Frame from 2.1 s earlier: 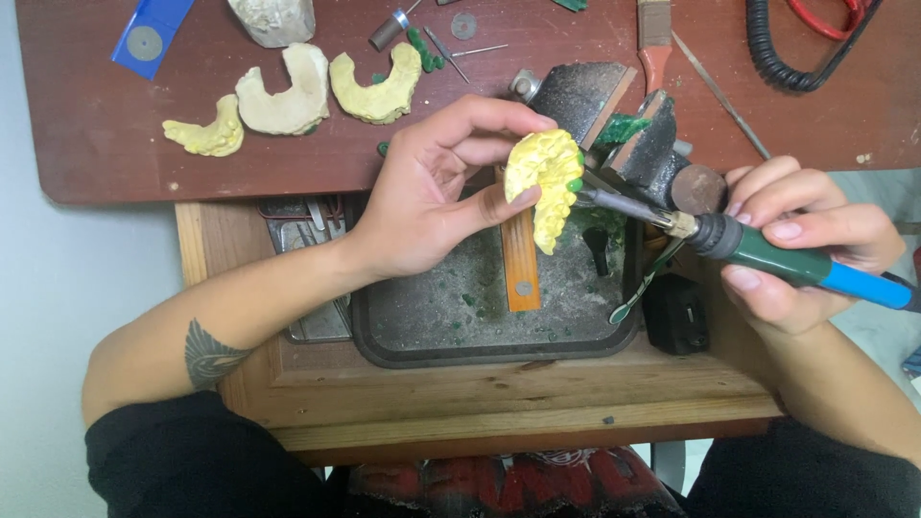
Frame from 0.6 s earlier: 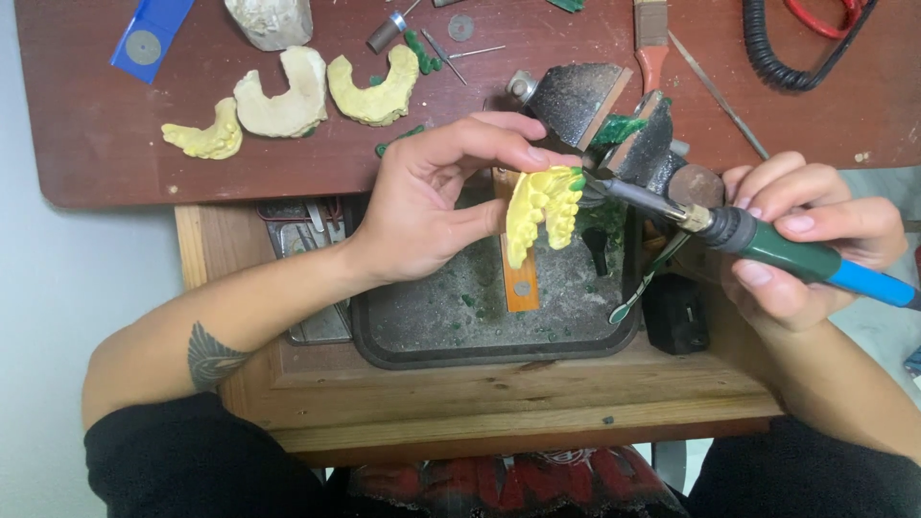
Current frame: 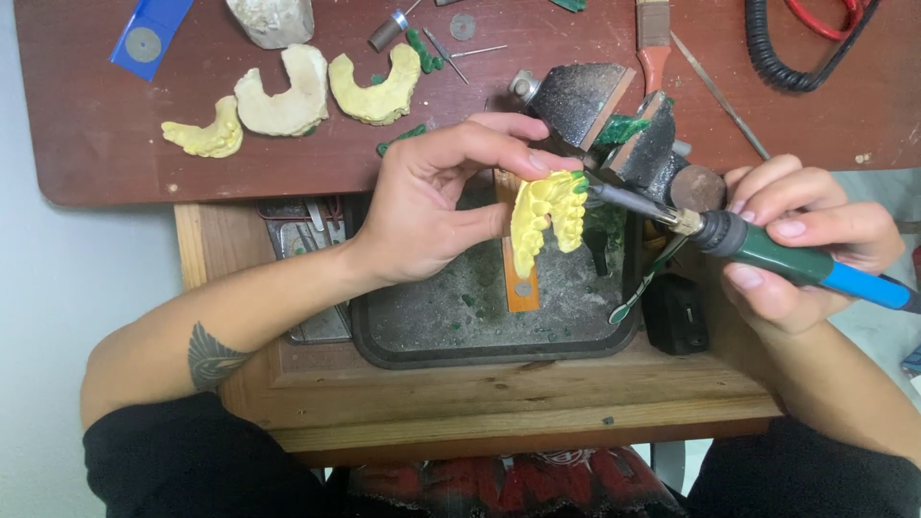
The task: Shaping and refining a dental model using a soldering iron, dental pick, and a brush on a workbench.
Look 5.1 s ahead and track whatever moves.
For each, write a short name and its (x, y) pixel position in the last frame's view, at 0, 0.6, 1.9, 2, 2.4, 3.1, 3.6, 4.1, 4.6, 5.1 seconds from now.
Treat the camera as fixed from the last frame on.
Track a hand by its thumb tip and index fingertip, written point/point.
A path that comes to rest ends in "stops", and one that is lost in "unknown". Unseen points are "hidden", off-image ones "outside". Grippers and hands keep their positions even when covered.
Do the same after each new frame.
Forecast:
green and blue soldering iron: (754, 245) (757, 244) (788, 211) (788, 211) (785, 209) (758, 240) stops
right hand: (740, 265)/(783, 234) (743, 264)/(787, 233) (781, 233)/(828, 205) (778, 232)/(828, 203) (777, 230)/(826, 205) (752, 263)/(791, 226) stops

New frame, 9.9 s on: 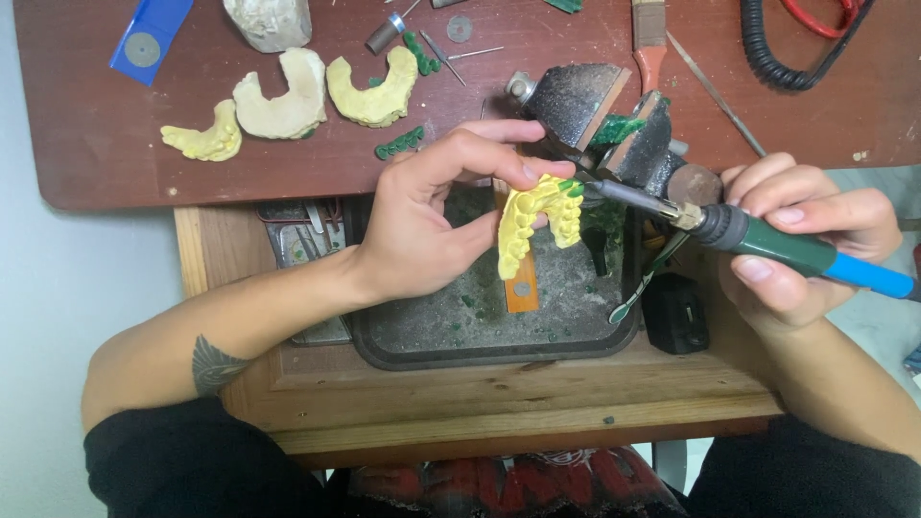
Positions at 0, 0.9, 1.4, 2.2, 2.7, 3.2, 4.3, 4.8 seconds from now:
yellow dental model with green wax: (540, 210) (543, 212) (551, 213) (551, 214) (552, 215) (552, 216) (498, 162) (501, 185)
green and blue soldering iron: (754, 236) (759, 239) (754, 238) (754, 236) (753, 236) (753, 234) (792, 224) (793, 225)
left hand: (534, 207)/(528, 187) (536, 212)/(525, 186) (538, 219)/(528, 178) (536, 219)/(526, 182) (536, 219)/(527, 182) (538, 219)/(528, 182) (509, 177)/(516, 105) (505, 192)/(513, 135)
right hand: (745, 258)/(789, 222) (749, 259)/(793, 227) (743, 261)/(787, 225) (745, 260)/(789, 225) (745, 258)/(786, 225) (742, 256)/(789, 223) (791, 250)/(817, 209) (790, 254)/(819, 209)

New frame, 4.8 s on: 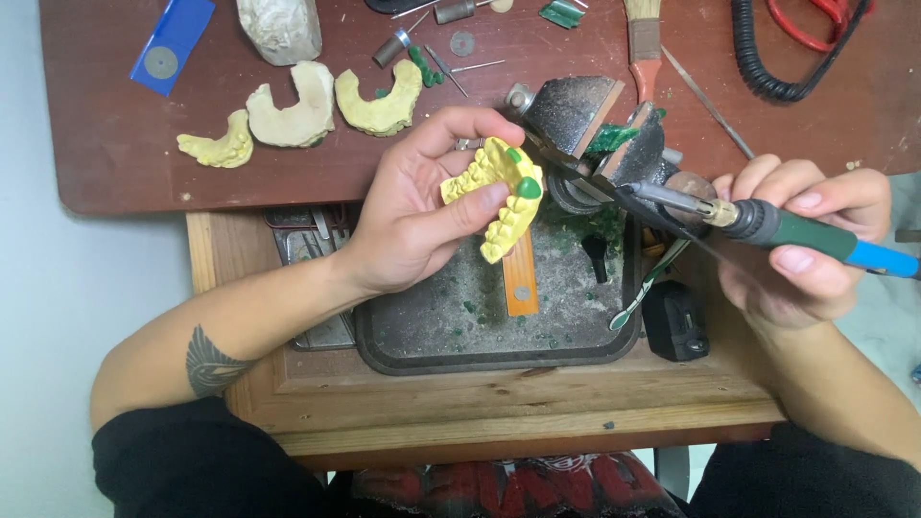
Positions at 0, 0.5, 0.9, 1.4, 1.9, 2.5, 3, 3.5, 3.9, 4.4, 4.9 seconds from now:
yellow dental model with green wax: (501, 189) (500, 250) (503, 251) (507, 252) (521, 224) (525, 214) (531, 209) (556, 250) (562, 264) (569, 266) (579, 274)
green and blue soldering iron: (783, 229) (859, 213) (894, 193) (918, 194) outside hidden hidden hidden hidden hidden hidden
left hand: (504, 195)/(512, 141) (499, 227)/(526, 209) (489, 226)/(517, 223) (492, 238)/(515, 237) (525, 238)/(540, 171) (528, 218)/(544, 170) (520, 225)/(516, 184) (535, 290)/(528, 251) (548, 298)/(558, 264) (558, 315)/(566, 288) (554, 324)/(561, 306)
right hand: (781, 256)/(808, 213) (869, 248)/(876, 195) (899, 225)/(902, 181) outside outside (836, 135)/(828, 138) (840, 127)/(837, 136) unknown

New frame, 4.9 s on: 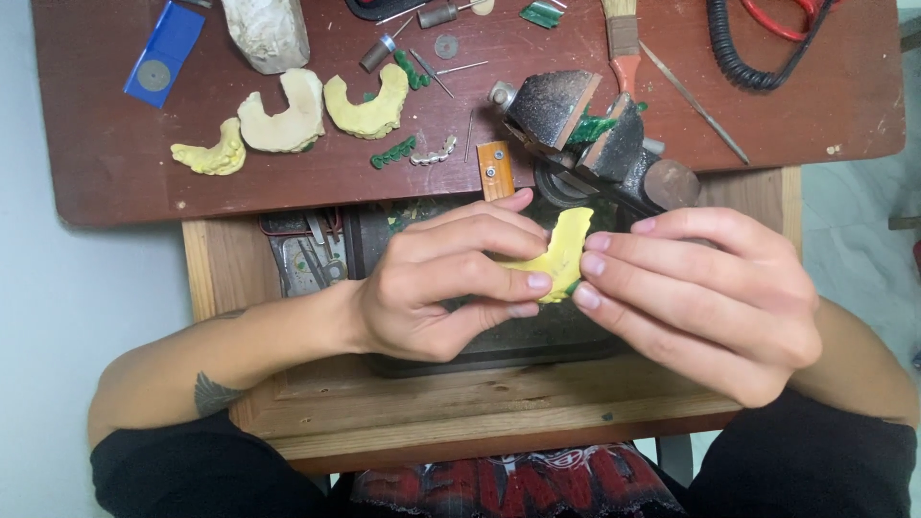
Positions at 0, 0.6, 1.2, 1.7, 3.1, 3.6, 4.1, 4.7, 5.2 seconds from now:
yellow dental model with green wax: (558, 259) (558, 269) (547, 289) (546, 292) (533, 276) (532, 286) (534, 291) stops
left hand: (537, 310)/(543, 291) (524, 308)/(543, 307) (550, 367)/(552, 317) (537, 379)/(542, 310) (538, 337)/(550, 268) (531, 342)/(545, 277) (532, 348)/(543, 283) (526, 349)/(543, 281) (524, 351)/(543, 283)
right hand: (610, 305)/(583, 292) (602, 309)/(583, 307) (615, 314)/(585, 302) (619, 314)/(584, 293) (545, 295)/(567, 265) (539, 307)/(569, 271) (540, 311)/(569, 276) stops

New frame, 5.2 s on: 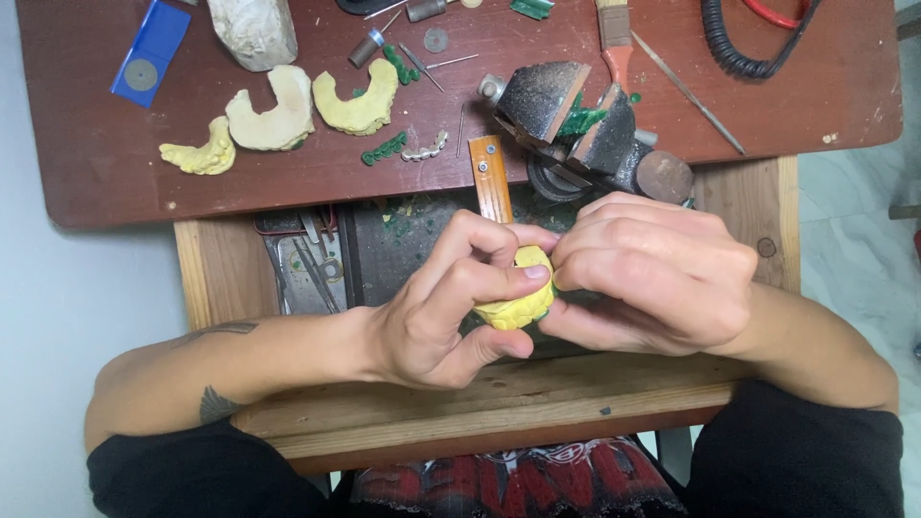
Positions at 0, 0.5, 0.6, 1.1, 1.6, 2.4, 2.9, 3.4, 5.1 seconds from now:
yellow dental model with green wax: (521, 291) (525, 274) (524, 276) (501, 278) (492, 229) (527, 275) (516, 279) (513, 278) (489, 215)
left hand: (515, 347)/(533, 278) (524, 337)/(534, 242) (527, 322)/(542, 239) (510, 269)/(526, 228) (504, 246)/(513, 181) (523, 263)/(561, 251) (515, 272)/(549, 257) (511, 267)/(546, 256) (494, 229)/(519, 186)
right hand: (524, 307)/(557, 276) (542, 259)/(579, 235) (546, 251)/(578, 231) (539, 281)/(542, 234) (697, 114)/(718, 78) unknown

